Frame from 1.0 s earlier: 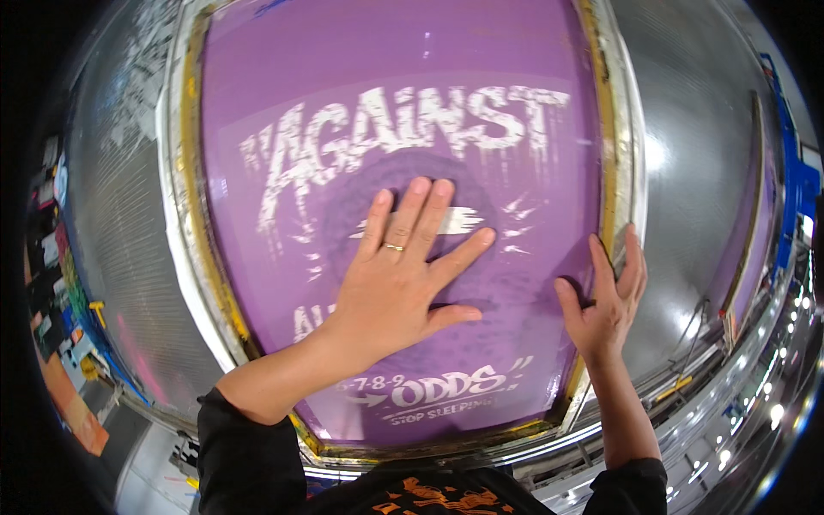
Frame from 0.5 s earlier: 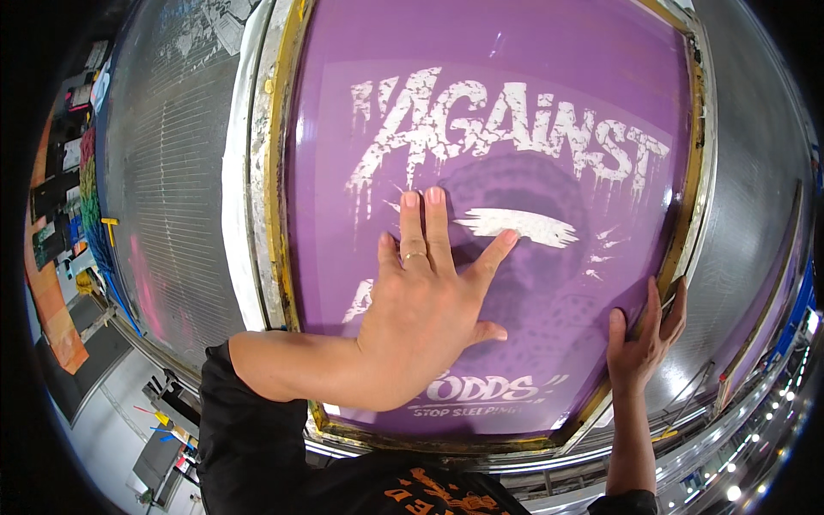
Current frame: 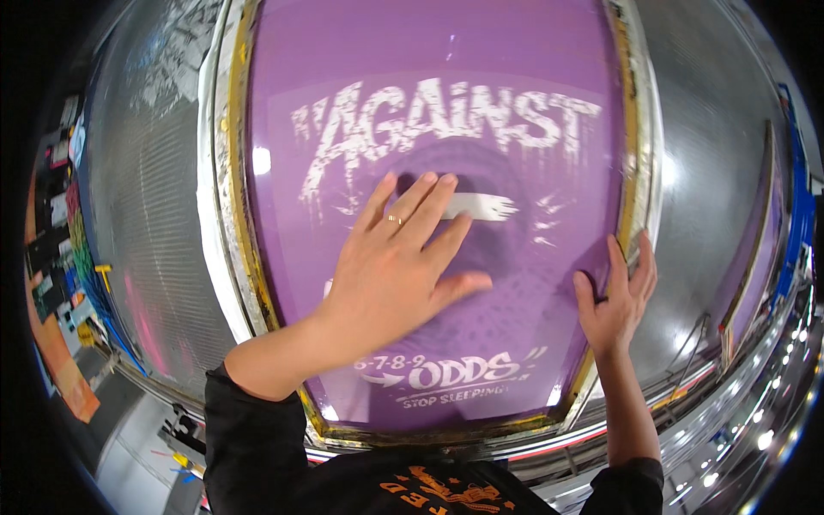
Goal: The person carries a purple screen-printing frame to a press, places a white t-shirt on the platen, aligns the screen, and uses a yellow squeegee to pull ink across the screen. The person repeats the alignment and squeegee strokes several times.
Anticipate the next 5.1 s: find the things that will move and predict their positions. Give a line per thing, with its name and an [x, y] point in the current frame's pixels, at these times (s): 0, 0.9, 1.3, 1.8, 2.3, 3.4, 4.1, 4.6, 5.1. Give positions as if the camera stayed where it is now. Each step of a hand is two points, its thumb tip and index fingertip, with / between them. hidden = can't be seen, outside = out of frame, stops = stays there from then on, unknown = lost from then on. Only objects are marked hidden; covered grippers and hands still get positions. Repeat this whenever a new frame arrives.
purple screen-printing frame with 'Against All Odds' design: [444, 206] [439, 236] [439, 236] [425, 253] [429, 315] [439, 435] [440, 220] [450, 268] [446, 261]
T-shaped socket wrench with yellow handle: [682, 364] [682, 364] [682, 364] [690, 353] [630, 459] outside [665, 351] [635, 356] [630, 340]
left hand: [474, 283]/[473, 211] [337, 398]/[331, 399] [275, 419]/[255, 406] [298, 400]/[275, 382] [303, 466]/[310, 437] outside [287, 426]/[270, 397] [311, 386]/[292, 375] [300, 336]/[253, 314]
right hand: [583, 275]/[615, 239] [574, 258]/[604, 231] [677, 337]/[695, 330] [683, 357]/[684, 353] [633, 457]/[632, 443] outside [632, 325]/[644, 338] [610, 330]/[622, 348] [602, 330]/[611, 346]

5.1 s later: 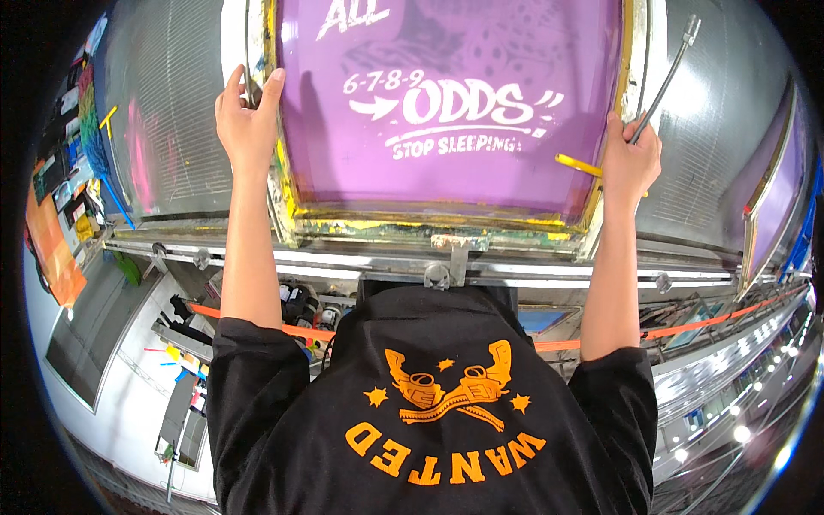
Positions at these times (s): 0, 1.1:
purple screen-printing frame with 'Against All Odds' design: [444, 51] [433, 35]
T-shaped socket wrench with yellow handle: [646, 118] [643, 144]
left hand: [278, 77]/[239, 75] [528, 9]/outside
right hand: [614, 119]/[627, 139] [602, 141]/[616, 163]

